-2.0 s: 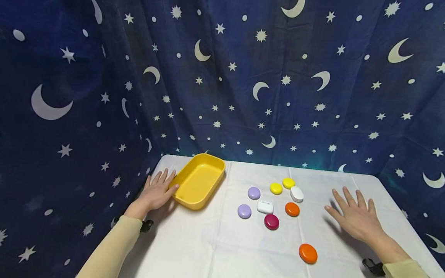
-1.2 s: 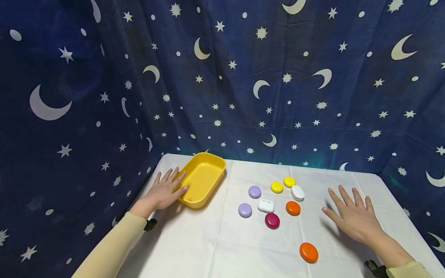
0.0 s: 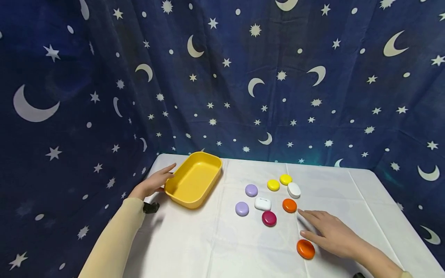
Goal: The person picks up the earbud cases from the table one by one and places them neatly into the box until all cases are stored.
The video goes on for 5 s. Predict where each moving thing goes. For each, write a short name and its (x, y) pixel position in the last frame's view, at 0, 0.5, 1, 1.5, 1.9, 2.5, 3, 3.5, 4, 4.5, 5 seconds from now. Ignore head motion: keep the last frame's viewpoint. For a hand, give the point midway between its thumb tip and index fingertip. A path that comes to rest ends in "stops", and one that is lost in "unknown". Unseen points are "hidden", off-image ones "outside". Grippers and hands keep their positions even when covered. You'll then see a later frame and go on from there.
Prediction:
yellow plastic box: (194, 180) (194, 181) (198, 186) (202, 197) (206, 205) stops
round orange earbud case: (305, 249) (305, 249) (305, 249) (305, 249) (305, 249) (305, 249) (305, 249) (305, 248) (304, 246) (278, 213) (240, 192)
left hand: (175, 171) (175, 175) (177, 184) (181, 196) (184, 203) (187, 194) stops
right hand: (301, 225) (302, 244) (304, 249) (304, 246) (303, 247) (304, 250) (306, 252) (305, 251) (305, 249) (279, 215) (241, 195)

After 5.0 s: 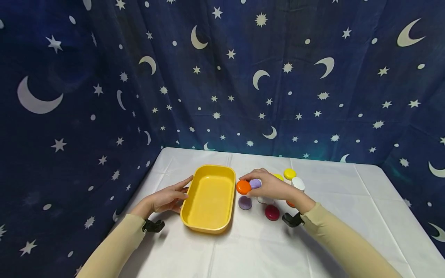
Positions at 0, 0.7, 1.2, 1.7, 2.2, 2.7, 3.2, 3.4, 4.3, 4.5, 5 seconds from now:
round orange earbud case: (243, 187) (218, 189) (216, 198) stops
right hand: (244, 189) (219, 192) (216, 194) (225, 186) (249, 182) (283, 175) (298, 177) (299, 181) (305, 184) stops

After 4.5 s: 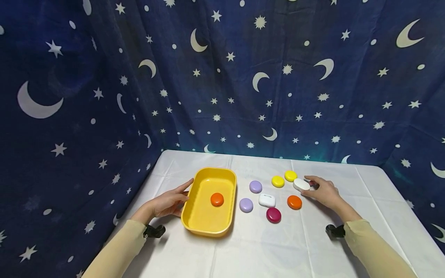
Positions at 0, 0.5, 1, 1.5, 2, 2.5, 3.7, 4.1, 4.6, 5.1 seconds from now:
white oval earbud case: (301, 185) (301, 184) (303, 183) (280, 174) (244, 174) (220, 182) (205, 196) stops
right hand: (305, 186) (305, 187) (306, 186) (283, 176) (246, 177) (222, 185) (210, 187) (221, 183) (245, 178) (272, 175)

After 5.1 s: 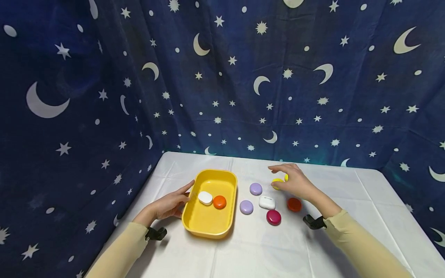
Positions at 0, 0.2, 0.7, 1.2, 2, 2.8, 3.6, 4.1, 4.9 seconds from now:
round yellow earbud case: (287, 178) (287, 178) (287, 178) (287, 178) (290, 178) (291, 178) (291, 177) (283, 173) (247, 179)
right hand: (272, 177) (281, 177) (292, 177) (297, 177) (296, 180) (294, 181) (294, 180) (286, 174) (249, 181)

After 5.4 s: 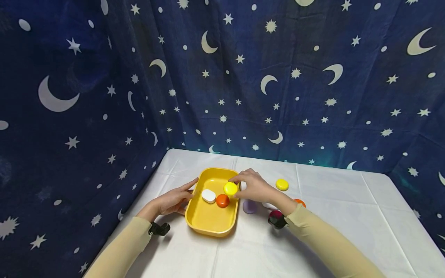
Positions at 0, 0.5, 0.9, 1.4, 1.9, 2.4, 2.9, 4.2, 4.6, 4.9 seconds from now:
round yellow earbud case: (231, 188) (219, 203) (218, 212) (222, 213) stops
right hand: (232, 191) (221, 206) (220, 206) (224, 201) (236, 194) (258, 190) (276, 191) (301, 205) (301, 208) (300, 209)

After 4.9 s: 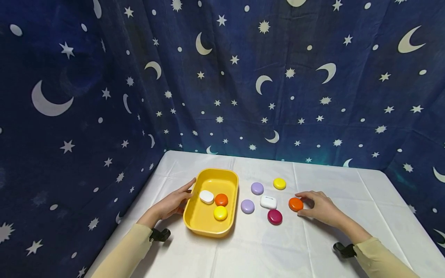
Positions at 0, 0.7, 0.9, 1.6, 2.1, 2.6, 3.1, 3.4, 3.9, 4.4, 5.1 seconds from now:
round orange earbud case: (296, 204) (295, 204) (296, 204) (295, 204) (295, 204) (285, 196) (252, 186) (237, 187) (218, 195) (207, 206) (206, 210)
right hand: (298, 207) (297, 207) (297, 207) (297, 208) (297, 207) (287, 198) (254, 189) (239, 189) (219, 197) (209, 208) (218, 199)

